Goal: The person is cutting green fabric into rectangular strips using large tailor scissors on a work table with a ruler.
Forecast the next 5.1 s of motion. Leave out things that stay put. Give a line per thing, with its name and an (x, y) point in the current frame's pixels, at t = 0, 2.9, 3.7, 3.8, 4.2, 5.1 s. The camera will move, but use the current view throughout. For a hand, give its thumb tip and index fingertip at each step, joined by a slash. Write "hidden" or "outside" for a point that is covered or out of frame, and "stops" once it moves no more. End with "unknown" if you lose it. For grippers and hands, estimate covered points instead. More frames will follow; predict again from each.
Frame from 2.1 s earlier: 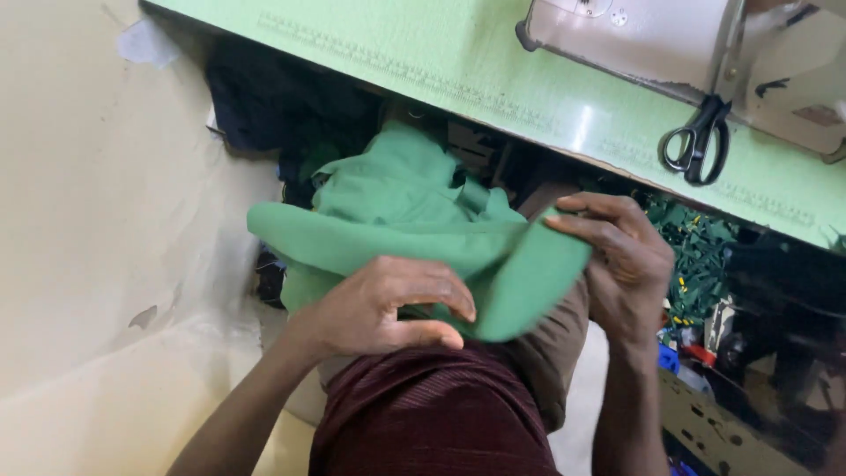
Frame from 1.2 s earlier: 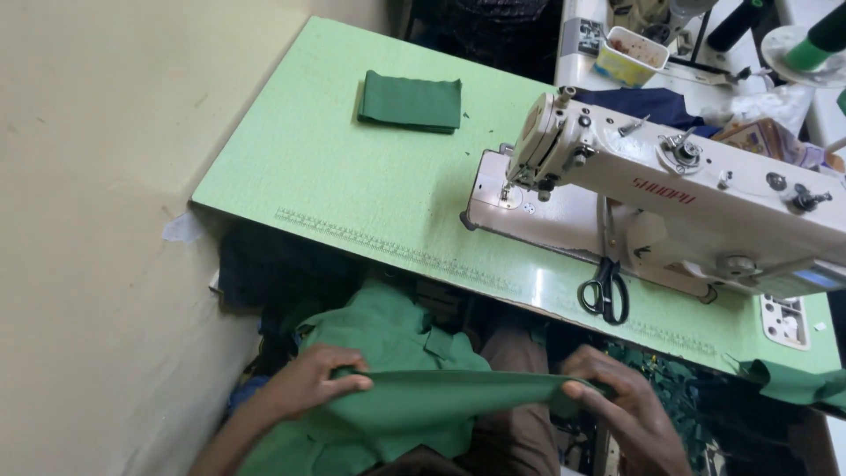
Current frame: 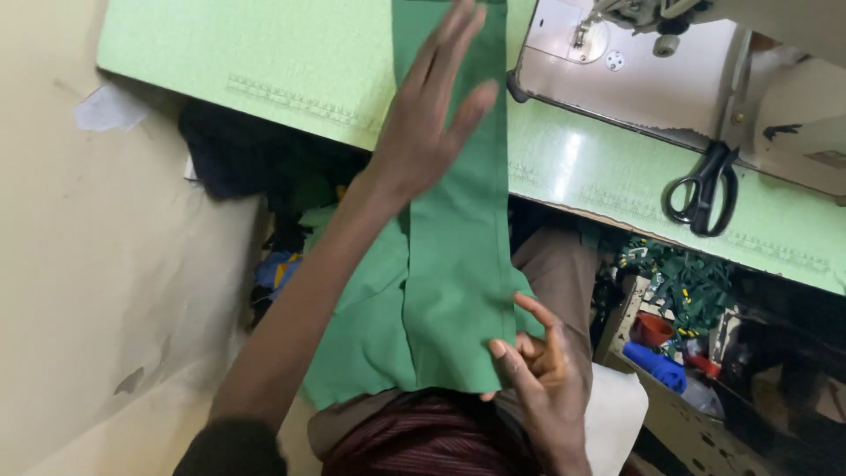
black-handled tailor scissors: (728, 135) (728, 135) (728, 135) (728, 135) (728, 135) (725, 160)
green fabric strip: (459, 198) (497, 119) (517, 130) (517, 133) (520, 132) (553, 131)
left hand: (497, 102)/(489, 27) (415, 85)/(411, 41) (433, 120)/(436, 117) (435, 115)/(437, 116) (430, 118)/(435, 111) (486, 155)/(479, 157)
right hand: (495, 342)/(514, 297) (608, 175)/(592, 161) (636, 194)/(594, 174) (637, 193)/(594, 175) (606, 183)/(594, 178) (696, 208)/(723, 198)

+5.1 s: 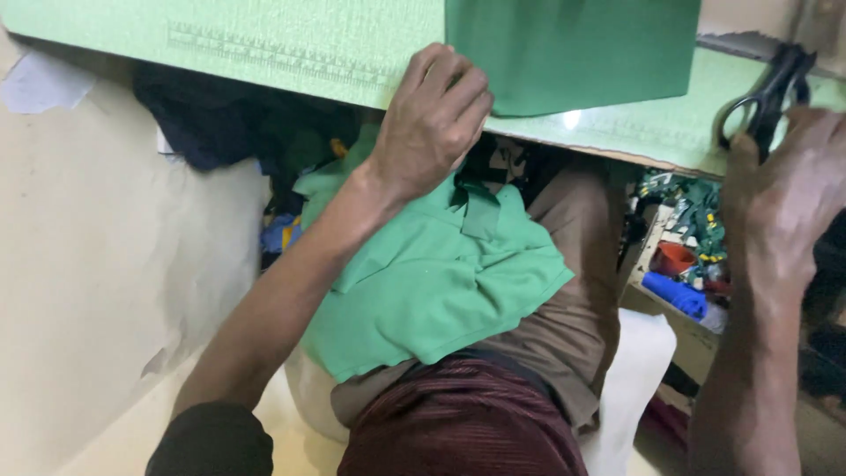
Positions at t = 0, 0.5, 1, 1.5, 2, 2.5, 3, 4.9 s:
black-handled tailor scissors: (791, 69) (626, 227) (503, 199) (495, 189) (481, 132) (477, 106) (588, 219) (507, 114)
green fabric strip: (571, 53) (559, 61) (554, 47) (552, 38) (545, 25) (556, 16) (552, 53) hidden
left hand: (489, 92)/(482, 95) (479, 97)/(473, 101) (484, 98)/(479, 98) (478, 92)/(475, 101) (484, 96)/(477, 100) (482, 138)/(472, 139) (514, 87)/outside unknown
right hand: (743, 132)/(779, 117) (594, 292)/(579, 293) (504, 290)/(507, 297) (503, 274)/(514, 295) (500, 223)/(504, 245) (499, 199)/(506, 226) (580, 295)/(564, 308) (498, 215)/(500, 234)

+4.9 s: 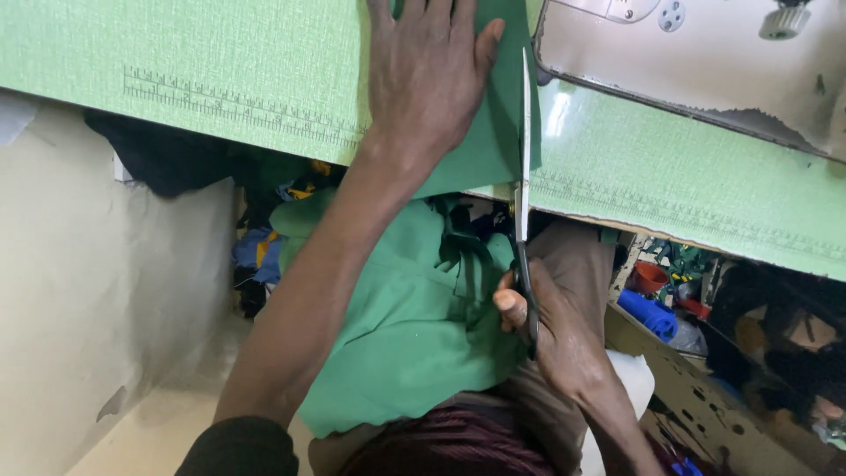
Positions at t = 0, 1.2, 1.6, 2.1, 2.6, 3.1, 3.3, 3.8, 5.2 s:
black-handled tailor scissors: (522, 212) (506, 187) (509, 178) (590, 253) (576, 183) (693, 203) (783, 139) (795, 126) (795, 126)
green fabric strip: hidden (468, 149) (476, 155) (465, 135) (474, 143) (443, 88) (443, 75) (440, 33) hidden
right hand: (501, 292)/(499, 301) (481, 268)/(487, 290) (481, 252)/(477, 266) (566, 334)/(559, 343) (565, 278)/(629, 262) (661, 263)/(648, 277) (725, 222)/(760, 234) (464, 162)/(469, 135) (547, 327)/(548, 323)

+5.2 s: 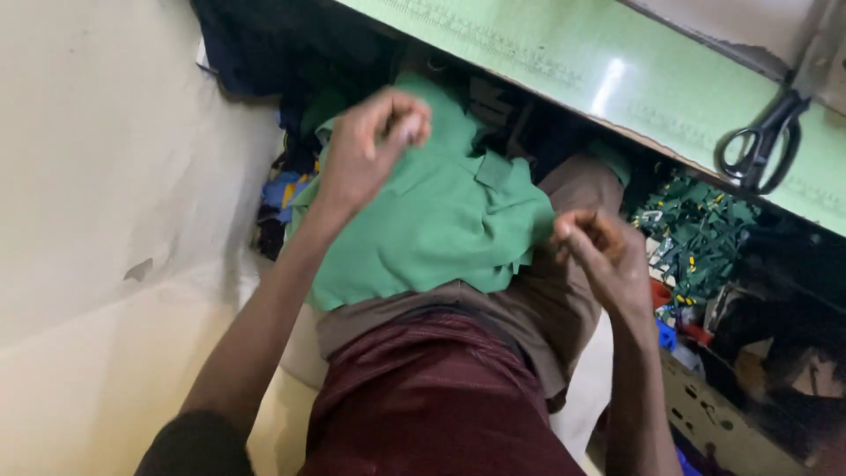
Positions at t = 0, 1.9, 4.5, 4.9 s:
green fabric strip: hidden (499, 104) outside outside
right hand: (559, 218)/(560, 219) (511, 275)/(526, 250) (484, 126)/(524, 49) (641, 94)/(622, 69)

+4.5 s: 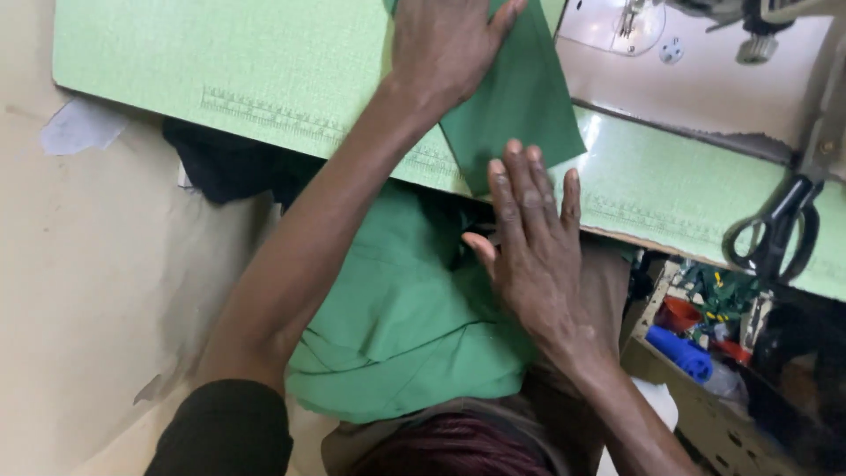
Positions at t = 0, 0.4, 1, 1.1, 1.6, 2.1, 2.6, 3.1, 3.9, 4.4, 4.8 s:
black-handled tailor scissors: (806, 178) (806, 178) (806, 178) (806, 178) (806, 178) (806, 178) (806, 178) (785, 208) (470, 297) (466, 278) (460, 274)
green fabric strip: (502, 93) (505, 106) (525, 129) (525, 125) (534, 133) (543, 133) (558, 130) (558, 139) (540, 133) stops
right hand: (463, 233)/(490, 172) (624, 193)/(599, 174) (664, 192)/(628, 193) (662, 196)/(630, 192) (666, 198)/(627, 190) (637, 192)/(631, 194) (682, 181)/(673, 185) (726, 269)/(754, 262) (479, 365)/(479, 369) (471, 347)/(474, 351) (475, 343)/(481, 360)

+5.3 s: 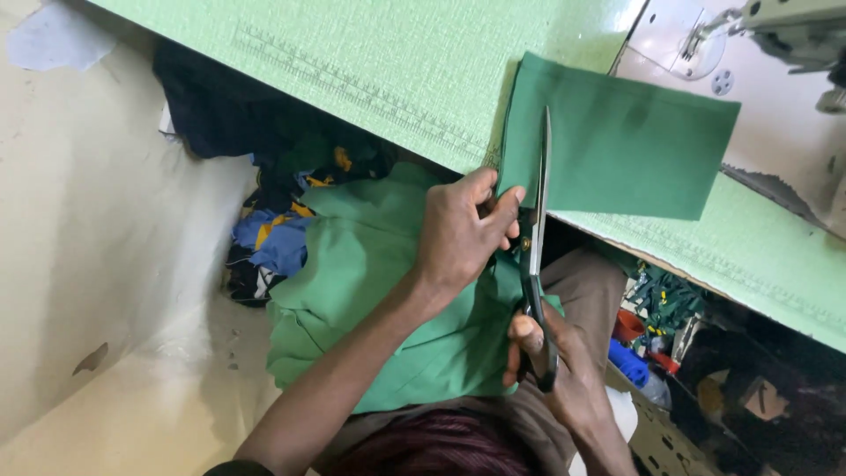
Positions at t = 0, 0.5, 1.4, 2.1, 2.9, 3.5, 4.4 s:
black-handled tailor scissors: (533, 246) (539, 191) (632, 334) (574, 282) (583, 275) (578, 253) (578, 215)
green fabric strip: (619, 143) (620, 140) (529, 85) (548, 111) (544, 112) (532, 139) (531, 164)
left hand: (524, 190)/(496, 215) (519, 197)/(506, 218) (506, 138)/(469, 47) (564, 135)/(548, 59) (553, 130)/(549, 50) (586, 78)/(584, 7) (573, 118)/(578, 44)
right hand: (524, 315)/(508, 332) (517, 259)/(516, 296) (591, 372)/(565, 387) (532, 356)/(521, 358) (536, 347)/(538, 374) (532, 320)/(534, 355) (518, 287)/(524, 302)

